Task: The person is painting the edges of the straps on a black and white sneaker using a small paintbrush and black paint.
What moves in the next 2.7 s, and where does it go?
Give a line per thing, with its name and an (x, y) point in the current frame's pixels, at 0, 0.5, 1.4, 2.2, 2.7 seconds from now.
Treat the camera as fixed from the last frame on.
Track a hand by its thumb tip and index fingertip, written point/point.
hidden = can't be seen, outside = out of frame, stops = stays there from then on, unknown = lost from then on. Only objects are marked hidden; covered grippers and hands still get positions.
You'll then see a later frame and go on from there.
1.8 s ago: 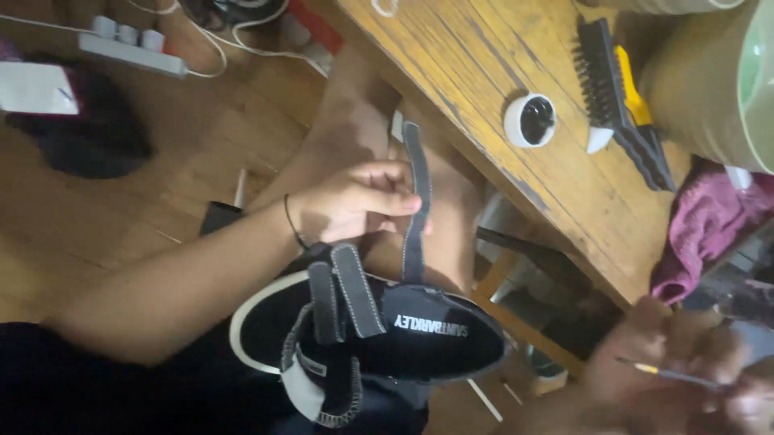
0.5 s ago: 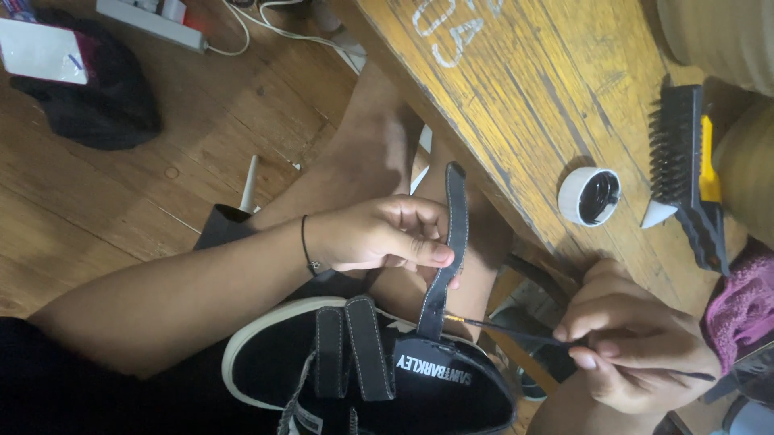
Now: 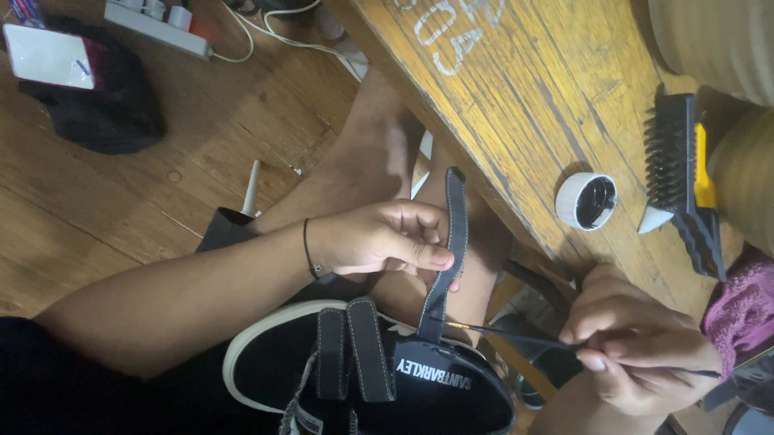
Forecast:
small thin paintbrush: (580, 348) (574, 332) (582, 321) (580, 327) (589, 330)
left hand: (444, 261)/(445, 263) (450, 273)/(453, 275) (458, 287)/(458, 293) stops
right hand: (584, 356)/(607, 349) (577, 333)/(610, 327) (587, 321)/(623, 315) (591, 327)/(626, 321) (599, 328)/(638, 325)

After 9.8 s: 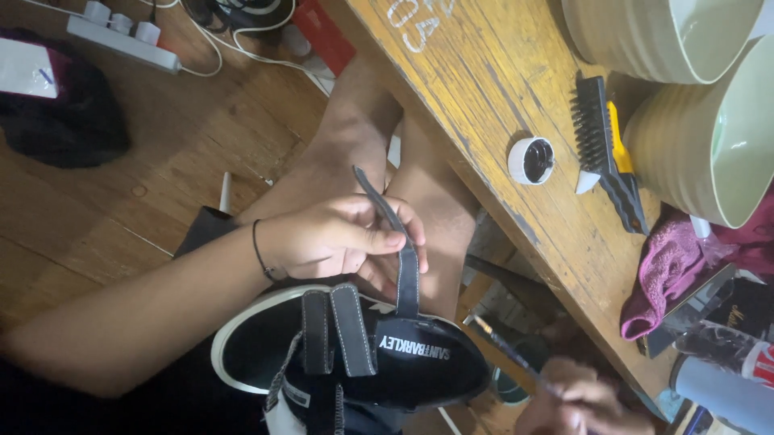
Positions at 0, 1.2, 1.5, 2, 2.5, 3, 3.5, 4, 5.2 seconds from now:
black and white strap sneaker: (348, 350) (347, 330) (347, 329) (346, 330) (344, 329) (344, 328) (344, 329) (345, 330) (338, 323)
small thin paintbrush: (538, 377) (534, 289) (532, 288) (531, 290) (530, 291) (529, 290) (530, 288) (539, 285) (625, 235)
left hand: (402, 245)/(415, 246) (409, 227)/(409, 227) (409, 228)/(409, 228) (407, 227)/(407, 228) (406, 226)/(402, 230) (406, 227)/(404, 229) (406, 228)/(406, 228) (405, 230)/(406, 230) (397, 250)/(429, 245)
right hand: (564, 413)/(581, 419) (547, 297)/(568, 286) (542, 296)/(563, 285) (544, 298)/(566, 287) (542, 300)/(567, 289) (540, 298)/(562, 285) (542, 297)/(565, 289) (558, 293)/(578, 288) (646, 236)/(662, 256)

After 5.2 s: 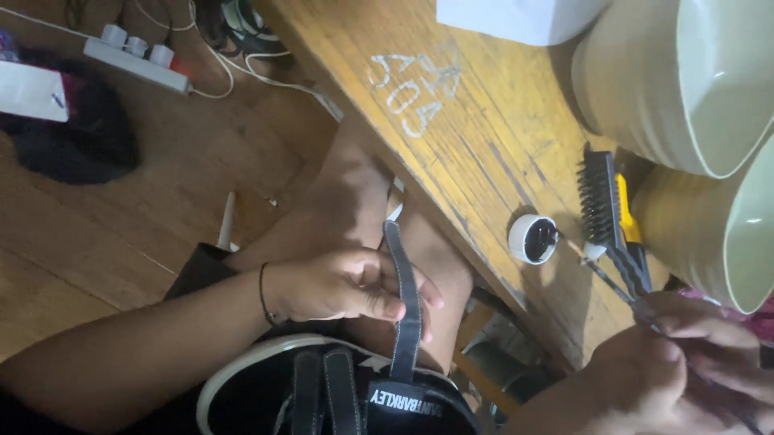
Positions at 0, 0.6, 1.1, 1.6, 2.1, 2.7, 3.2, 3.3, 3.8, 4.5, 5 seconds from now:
small thin paintbrush: (647, 317) (613, 333) (620, 330) (658, 320) (547, 390) (541, 355) (540, 359) (540, 359) (541, 352) (536, 356) (534, 354)
left hand: (404, 314)/(437, 306) (405, 306)/(439, 300) (405, 303)/(439, 298) (406, 301)/(439, 297) (412, 293)/(443, 291) (412, 287)/(436, 289) stops
right hand: (672, 326)/(687, 342) (606, 344)/(737, 392) (607, 324)/(665, 365) (636, 329)/(641, 324) (590, 391)/(577, 390) (540, 365)/(575, 358) (540, 366)/(572, 360) (539, 366)/(568, 363) (536, 360)/(568, 357) (539, 364)/(565, 363) (536, 362)/(561, 362)

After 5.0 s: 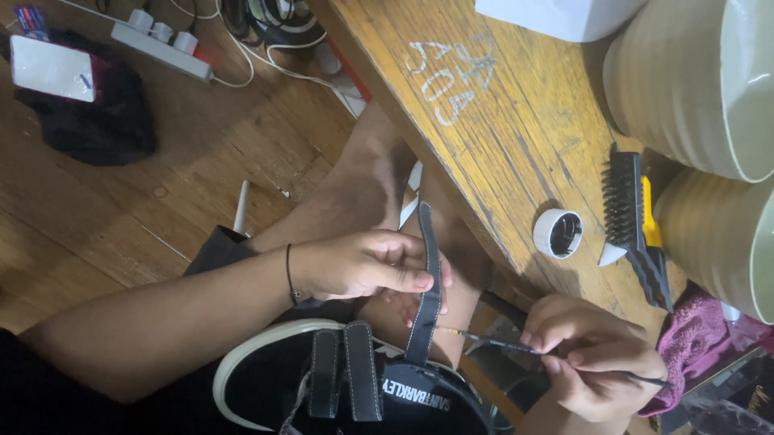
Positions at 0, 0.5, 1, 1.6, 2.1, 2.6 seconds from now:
black and white strap sneaker: (351, 381) (353, 386) (348, 399) (353, 432) (375, 416) (378, 413)
small thin paintbrush: (549, 354) (549, 355) (572, 341) outside outside outside
left hand: (426, 284)/(448, 288) (426, 284)/(448, 287) (428, 292)/(444, 287) (398, 336)/(413, 323) (341, 349)/(350, 322) (335, 358)/(344, 334)
right hand: (550, 363)/(576, 364) (551, 359)/(582, 358) (591, 351)/(622, 354) outside outside outside

